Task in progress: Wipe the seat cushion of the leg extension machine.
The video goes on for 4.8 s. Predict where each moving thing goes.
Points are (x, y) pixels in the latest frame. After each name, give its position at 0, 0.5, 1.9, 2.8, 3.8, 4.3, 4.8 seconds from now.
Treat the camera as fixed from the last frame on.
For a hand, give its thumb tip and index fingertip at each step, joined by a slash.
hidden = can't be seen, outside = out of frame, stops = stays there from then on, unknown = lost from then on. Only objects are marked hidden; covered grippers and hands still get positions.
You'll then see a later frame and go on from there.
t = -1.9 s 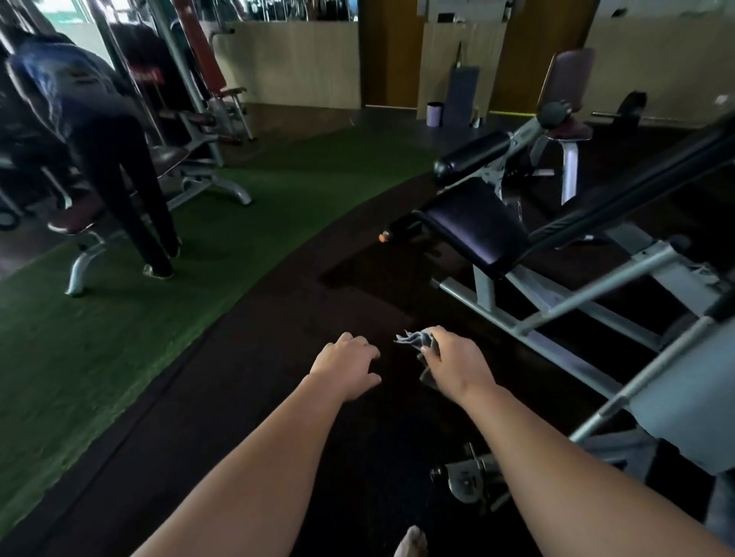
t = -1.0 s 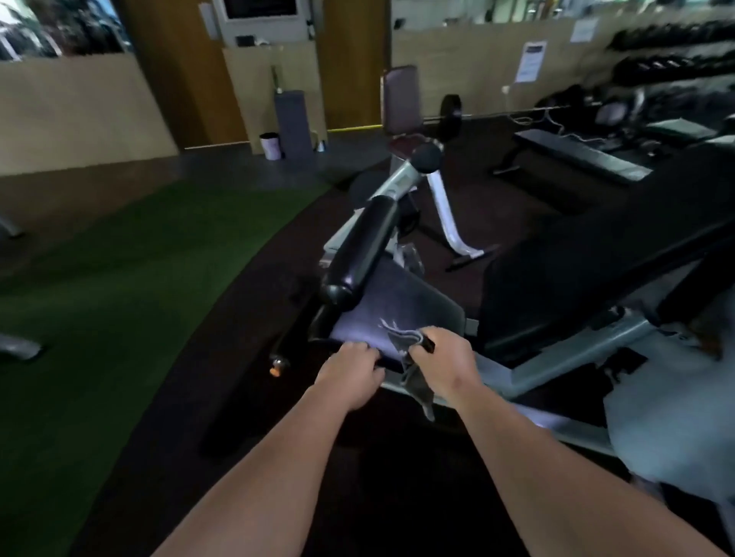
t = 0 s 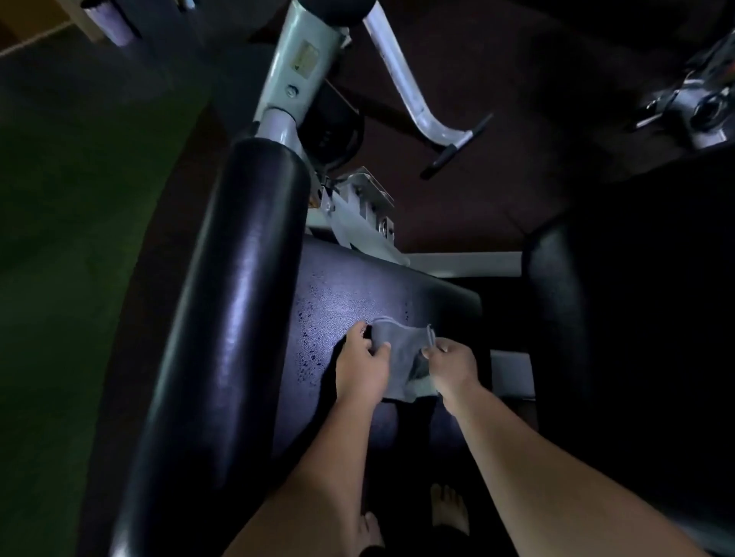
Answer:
small grey towel: (404, 359) (392, 349) (357, 336) (312, 290) (347, 318) (325, 345) (362, 378)
left hand: (385, 343)/(367, 324) (403, 318)/(393, 287) (272, 335)/(299, 317) (277, 329)/(300, 315) (270, 321)/(293, 321) stops
right hand: (426, 351)/(420, 357) (401, 342)/(410, 325) (321, 345)/(326, 307) (272, 318)/(268, 285) (317, 319)/(332, 284) (290, 365)/(301, 326) (327, 379)/(349, 342)

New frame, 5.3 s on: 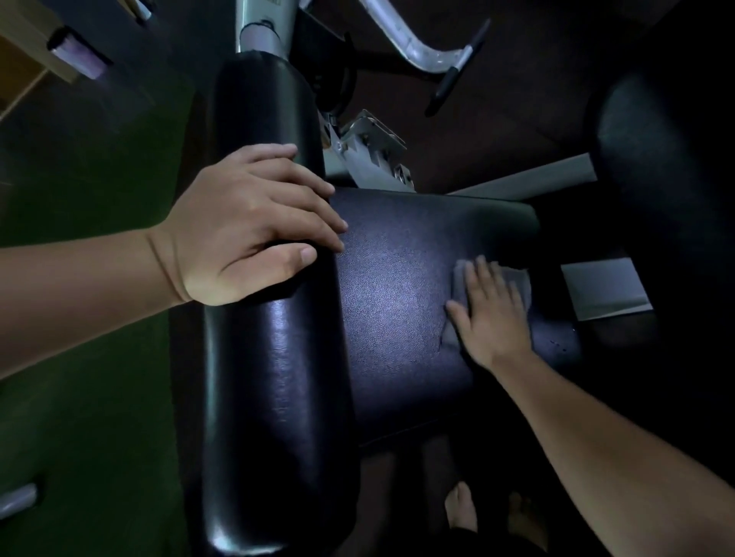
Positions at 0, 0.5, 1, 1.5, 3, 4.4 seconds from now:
small grey towel: (487, 303) (515, 298) (535, 287) (525, 261) (470, 214) (455, 245)
left hand: (313, 241)/(337, 246) (314, 242)/(337, 246) (312, 243)/(337, 246) (312, 248)/(338, 248) (310, 254)/(340, 250) (311, 259)/(340, 254)
right hand: (452, 301)/(471, 268) (484, 295)/(503, 264) (508, 282)/(531, 255) (498, 253)/(523, 229) (440, 205)/(465, 184) (422, 255)/(432, 218)

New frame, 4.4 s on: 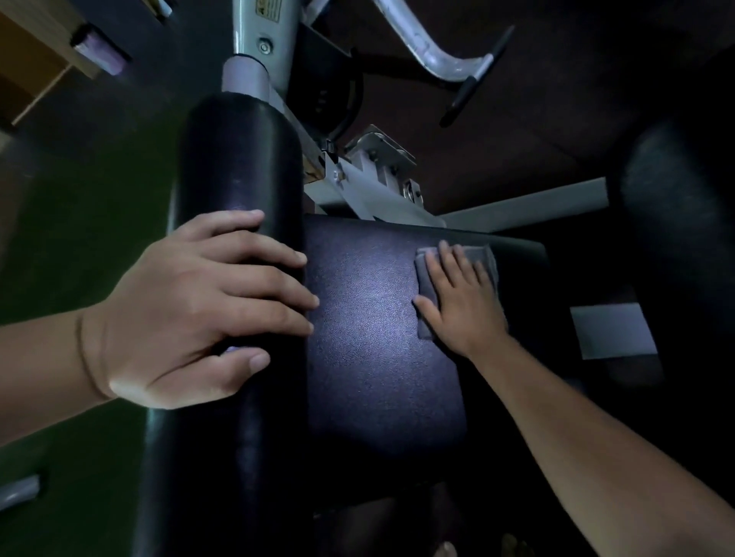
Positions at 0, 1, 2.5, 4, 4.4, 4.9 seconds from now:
small grey towel: (455, 287) (551, 375) (349, 353) (493, 331) (501, 277) (519, 319)
right hand: (418, 297)/(433, 255) (526, 368)/(553, 339) (309, 364)/(322, 311) (454, 331)/(484, 297) (464, 279)/(491, 246) (478, 319)/(509, 289)

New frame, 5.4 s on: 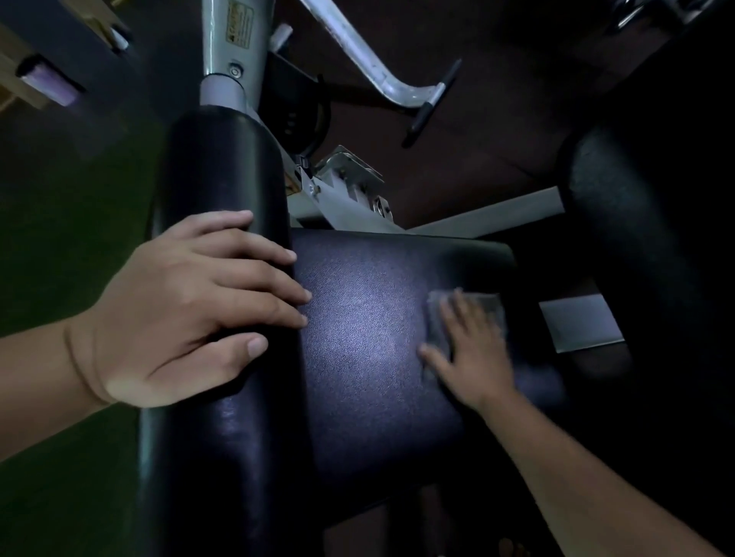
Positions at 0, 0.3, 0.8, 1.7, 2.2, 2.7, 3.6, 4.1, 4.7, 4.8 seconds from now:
small grey towel: (464, 331) (441, 340) (386, 317) (169, 216) (179, 162) (185, 180) (174, 475) (190, 468) outside outside
left hand: (263, 335)/(304, 325) (267, 332)/(305, 322) (270, 326)/(293, 316) (143, 361)/(134, 278) (150, 356)/(160, 289) (132, 401)/(130, 314) (132, 541)/(124, 434) outside/(110, 467) outside outside
right hand: (423, 347)/(444, 302) (403, 339)/(433, 303) (393, 335)/(376, 297) (132, 263)/(172, 179) (136, 215)/(142, 168) (148, 199)/(169, 132) (119, 532)/(127, 414) (147, 507)/(153, 412) outside outside

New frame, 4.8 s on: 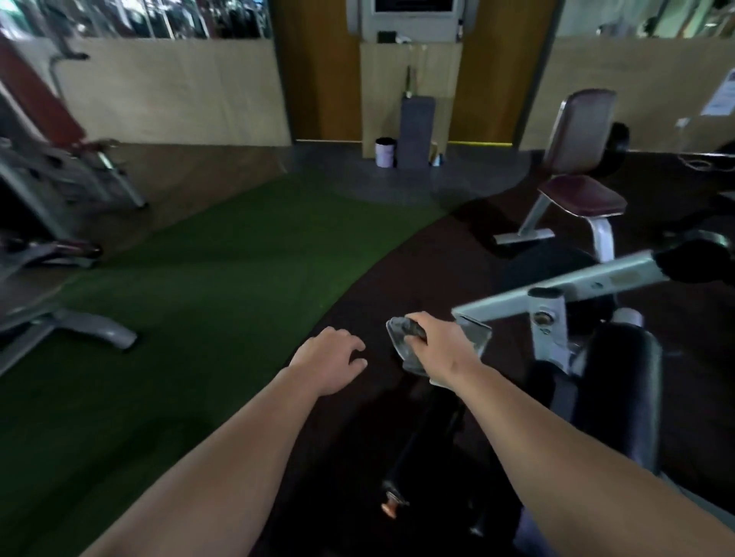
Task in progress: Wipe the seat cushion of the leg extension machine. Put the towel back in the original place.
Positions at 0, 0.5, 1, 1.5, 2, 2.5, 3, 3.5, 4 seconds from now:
small grey towel: (408, 342) (306, 255) (350, 175) (380, 126) (407, 98) (420, 80) (427, 72) (426, 69) (423, 79)
left hand: (365, 359)/(363, 344) (268, 267)/(271, 261) (325, 181)/(325, 180) (359, 137)/(361, 136) (389, 109)/(390, 108) (405, 89)/(406, 90) (415, 78)/(416, 78) (424, 67)/(423, 70) (422, 78)/(419, 77)
right hand: (410, 335)/(406, 317) (305, 245)/(304, 238) (349, 167)/(348, 165) (381, 119)/(382, 119) (407, 92)/(409, 91) (420, 76)/(422, 75) (427, 69)/(429, 69) (426, 67)/(427, 66) (427, 80)/(427, 79)

